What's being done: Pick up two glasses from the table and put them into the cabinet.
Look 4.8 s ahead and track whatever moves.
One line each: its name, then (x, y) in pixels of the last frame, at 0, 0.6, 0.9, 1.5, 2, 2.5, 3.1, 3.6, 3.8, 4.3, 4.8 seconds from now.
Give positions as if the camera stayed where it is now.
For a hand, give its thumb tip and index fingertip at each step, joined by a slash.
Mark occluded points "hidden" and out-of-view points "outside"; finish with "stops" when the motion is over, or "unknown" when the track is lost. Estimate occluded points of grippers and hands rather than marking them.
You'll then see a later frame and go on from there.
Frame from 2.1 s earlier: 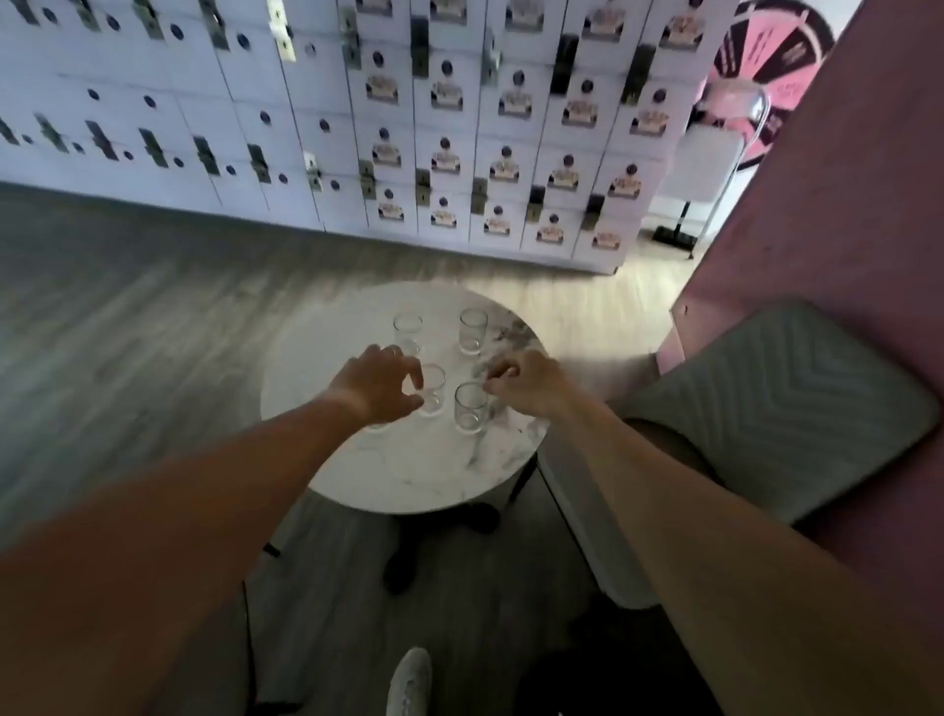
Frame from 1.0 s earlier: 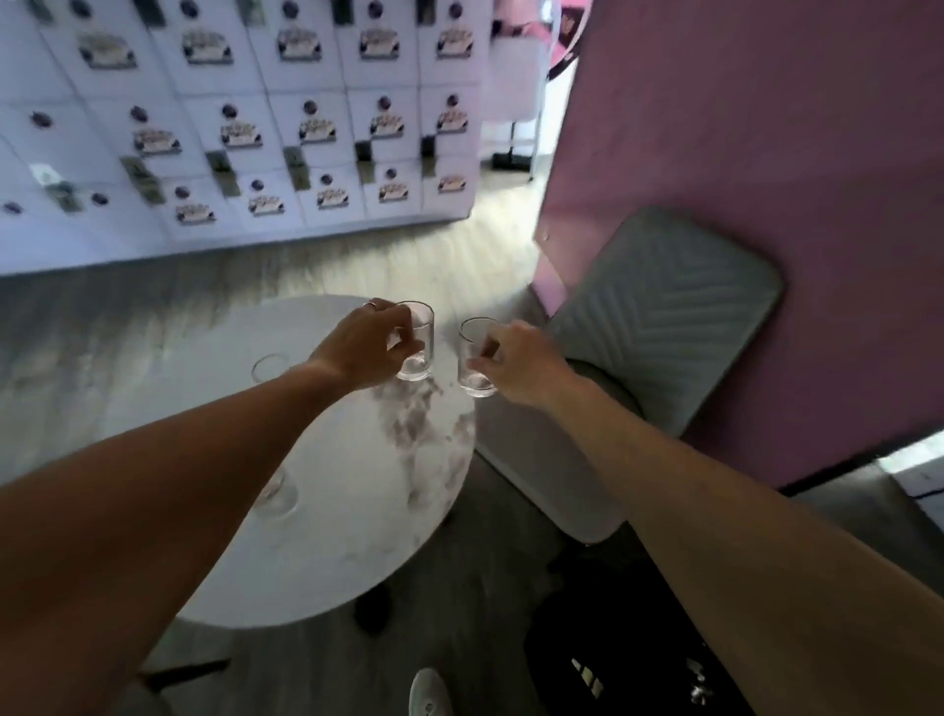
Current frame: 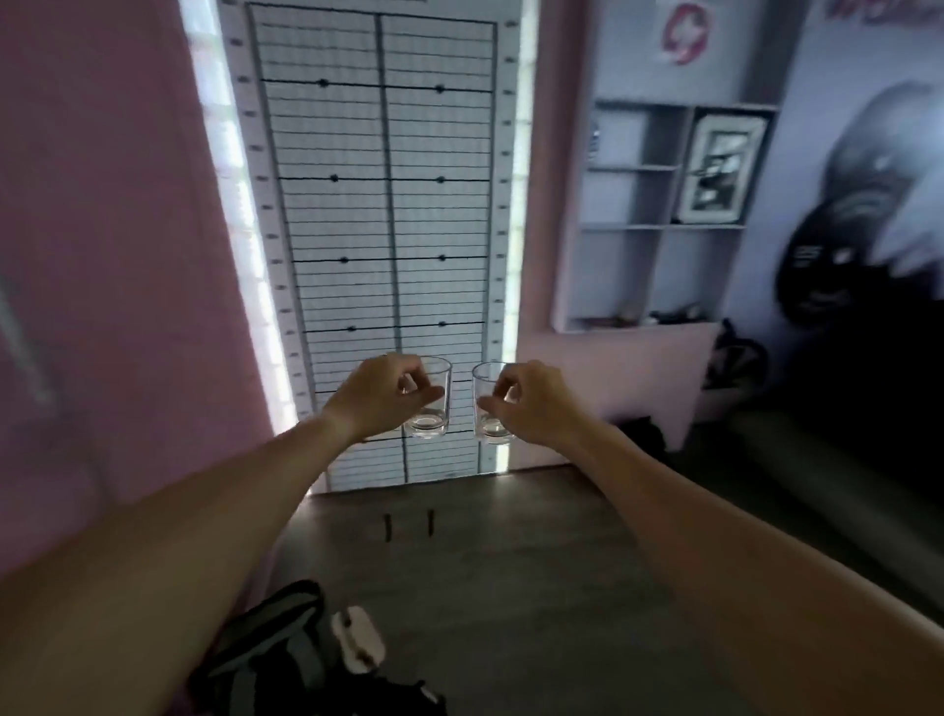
clear drinking glass: (428, 397) (613, 301) (636, 279) (650, 246) (630, 225) (607, 203) (591, 210) (585, 207) (580, 205) (593, 200) hidden
clear drinking glass: (494, 402) (673, 306) (687, 283) (689, 246) (655, 224) (627, 204) (605, 208) (599, 207) (597, 206) (603, 201) hidden
left hand: (434, 395)/(417, 400) (622, 303)/(609, 303) (646, 277)/(636, 279) (658, 242)/(650, 245) (637, 222)/(630, 226) (611, 202)/(608, 204) (596, 207)/(590, 204) (584, 206)/(584, 206) (581, 210)/(578, 210) (587, 217)/(584, 217) (540, 247)/(539, 248)
right hand: (465, 404)/(484, 407) (658, 308)/(672, 310) (677, 281)/(687, 283) (681, 244)/(689, 246) (648, 227)/(656, 228) (620, 204)/(625, 205) (600, 207)/(601, 204) (596, 208)/(598, 199) (597, 211)/(596, 201) (588, 216)/(588, 212) (551, 241)/(550, 238)

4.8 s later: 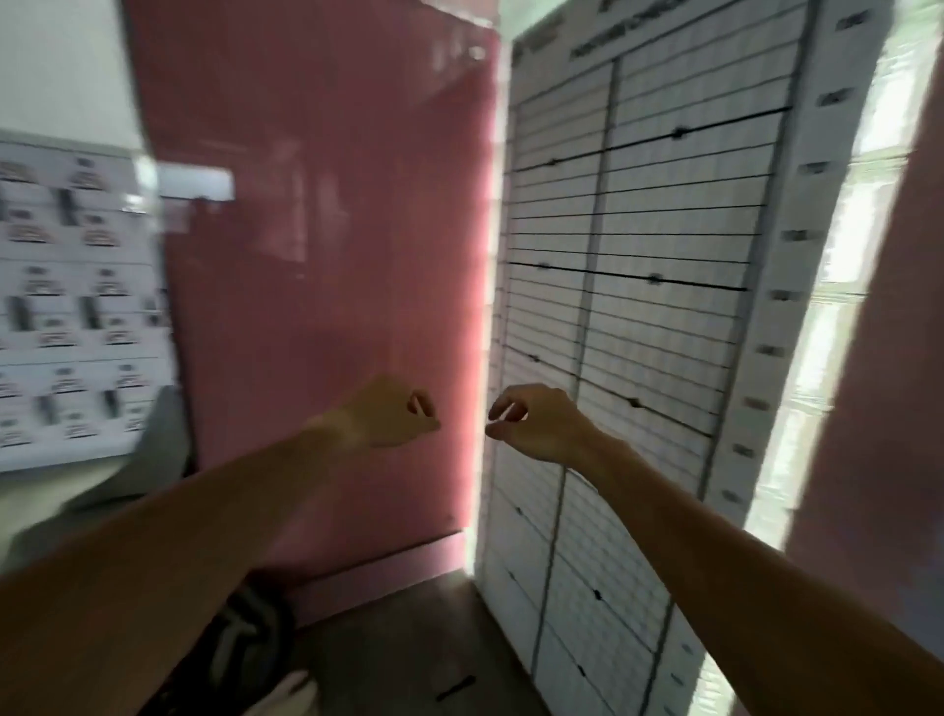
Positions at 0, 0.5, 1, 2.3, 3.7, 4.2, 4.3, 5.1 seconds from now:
left hand: (444, 426)/(438, 426) outside outside outside outside outside outside outside
right hand: (490, 429)/(494, 423) outside outside outside outside outside outside outside

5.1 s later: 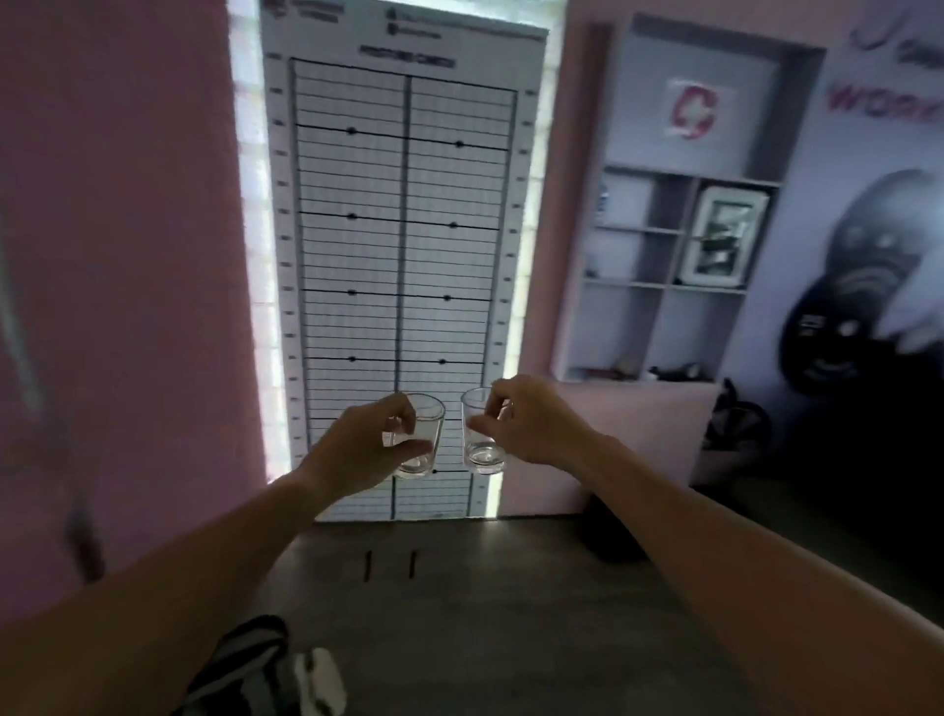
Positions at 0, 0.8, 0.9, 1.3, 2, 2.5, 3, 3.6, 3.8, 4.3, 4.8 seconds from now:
clear drinking glass: (417, 434) (639, 351) (643, 341) (653, 328) (637, 296) (618, 266) (609, 262) (606, 262) stops
clear drinking glass: (484, 431) (691, 361) (690, 354) (693, 334) (665, 299) (640, 263) (624, 262) (616, 265) stops
left hand: (433, 450)/(415, 432) (650, 355)/(635, 345) (653, 348)/(637, 339) (660, 333)/(650, 325) (641, 298)/(632, 294) (621, 270)/(614, 266) (610, 264)/(604, 263) (614, 262)/(598, 256) (612, 261)/(598, 256) (599, 263)/(595, 261) (589, 275)/(589, 274)
right hand: (471, 421)/(498, 424) (677, 353)/(695, 359) (678, 349)/(695, 353) (683, 329)/(698, 333) (656, 295)/(666, 297) (635, 261)/(642, 264) (618, 260)/(624, 262) (609, 262)/(614, 263) (608, 264)/(608, 258) (603, 266)/(605, 254) (603, 271)/(608, 271)

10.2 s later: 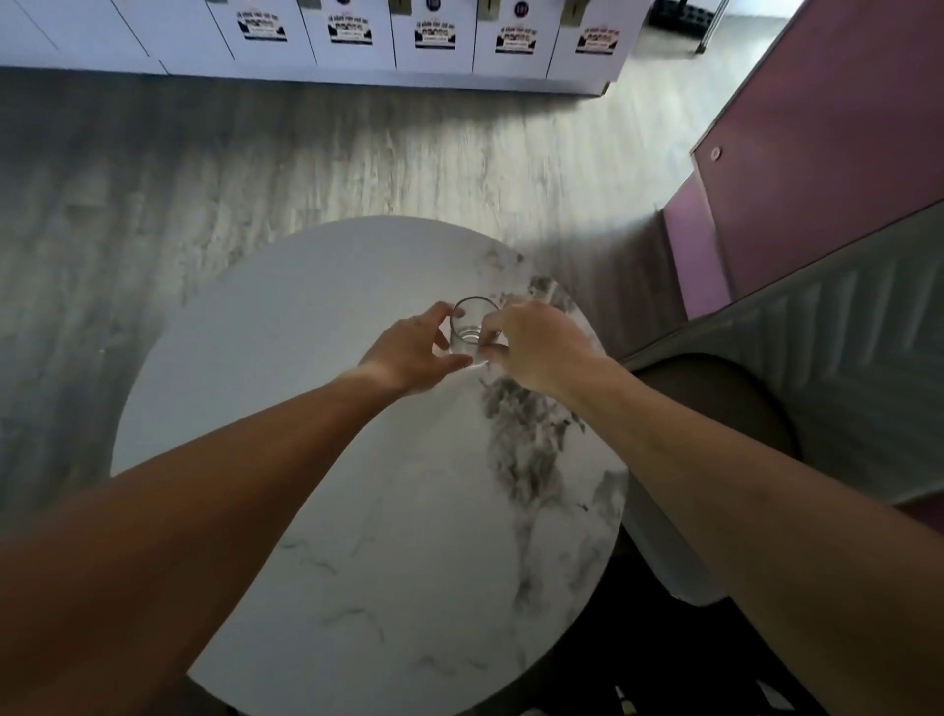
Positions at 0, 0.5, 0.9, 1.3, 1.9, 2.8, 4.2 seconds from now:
clear drinking glass: (474, 329) (772, 182) hidden hidden hidden hidden hidden
left hand: (469, 360)/(459, 316) (731, 255)/(815, 131) unknown
right hand: (480, 349)/(483, 340) (839, 168)/(830, 170) unknown

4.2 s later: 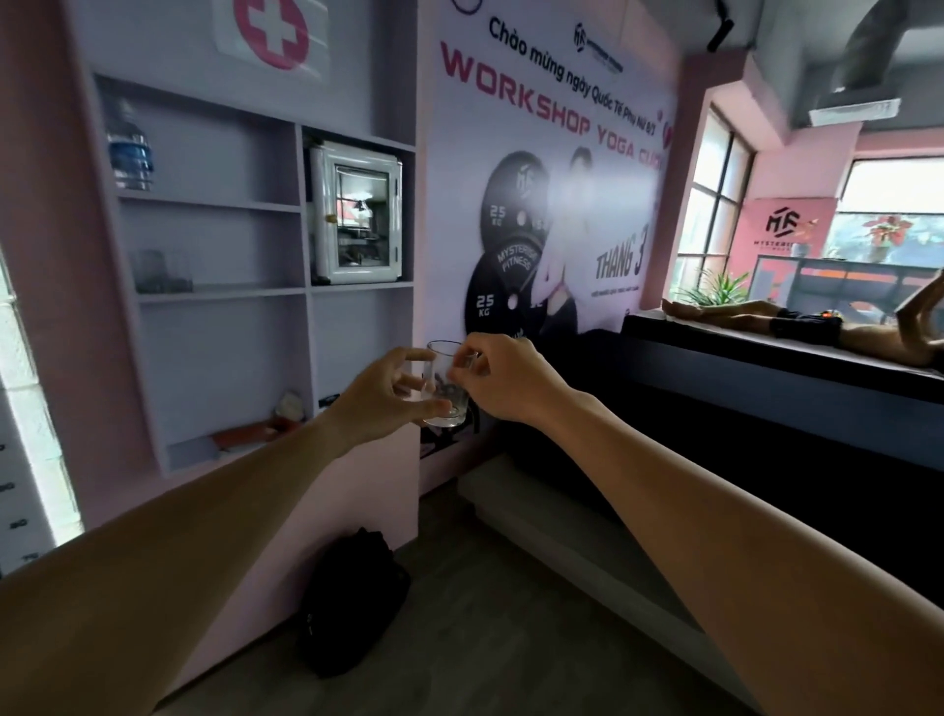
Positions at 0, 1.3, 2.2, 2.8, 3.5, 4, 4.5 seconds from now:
clear drinking glass: (445, 384) (278, 277) (217, 270) (218, 269) (209, 261) stops
left hand: (457, 410)/(440, 359) (290, 289)/(266, 267) (225, 278)/(205, 264) (221, 276)/(213, 280) (218, 275)/(214, 280) (193, 278)/(182, 287) (210, 270)/(197, 277)
right hand: (451, 376)/(454, 372) (281, 270)/(283, 270) (220, 261)/(220, 262) (222, 265)/(214, 252) (220, 261)/(207, 255) (198, 257)/(188, 251) (206, 261)/(200, 259)

